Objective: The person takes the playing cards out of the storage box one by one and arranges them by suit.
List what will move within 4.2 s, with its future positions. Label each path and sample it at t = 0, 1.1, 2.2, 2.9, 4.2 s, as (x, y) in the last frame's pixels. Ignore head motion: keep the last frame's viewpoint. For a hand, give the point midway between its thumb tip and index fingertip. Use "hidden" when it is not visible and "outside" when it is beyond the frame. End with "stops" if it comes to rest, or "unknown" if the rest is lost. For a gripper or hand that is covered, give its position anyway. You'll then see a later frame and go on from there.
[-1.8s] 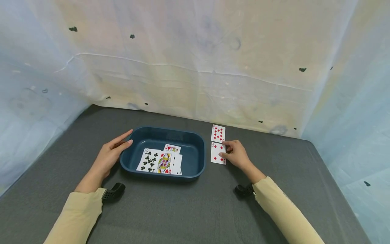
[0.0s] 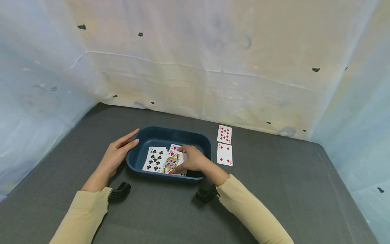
queen of hearts card: (172, 162) (162, 161) stops
low spades card: hidden (170, 165) hidden (159, 145) (159, 145)
low clubs card: hidden (179, 152) (161, 170) hidden hidden
right hand: (172, 161) (174, 153) (164, 155) (165, 160) (168, 160)

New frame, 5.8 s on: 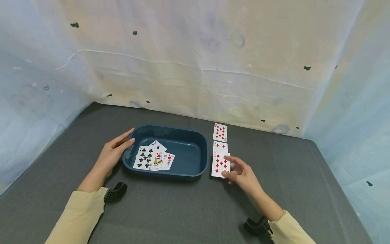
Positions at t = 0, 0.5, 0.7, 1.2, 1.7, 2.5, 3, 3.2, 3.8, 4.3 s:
nine of diamonds card: (221, 165) (220, 172) stops
queen of hearts card: (158, 160) (158, 160) (158, 160) (158, 160) (158, 160) (158, 160) (158, 160) (158, 160) (161, 160) (166, 154)
right hand: (221, 166) (220, 174) (220, 176) (220, 178) (214, 168) (173, 146) (154, 148) (153, 154) (157, 163) (166, 154)

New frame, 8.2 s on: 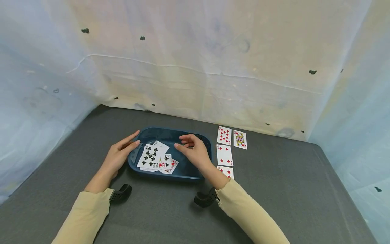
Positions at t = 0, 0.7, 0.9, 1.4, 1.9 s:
jack of hearts card: (172, 166) (172, 164) (172, 165) (177, 162) (180, 150)
right hand: (175, 142) (166, 163) (168, 165) (174, 163) (182, 148)

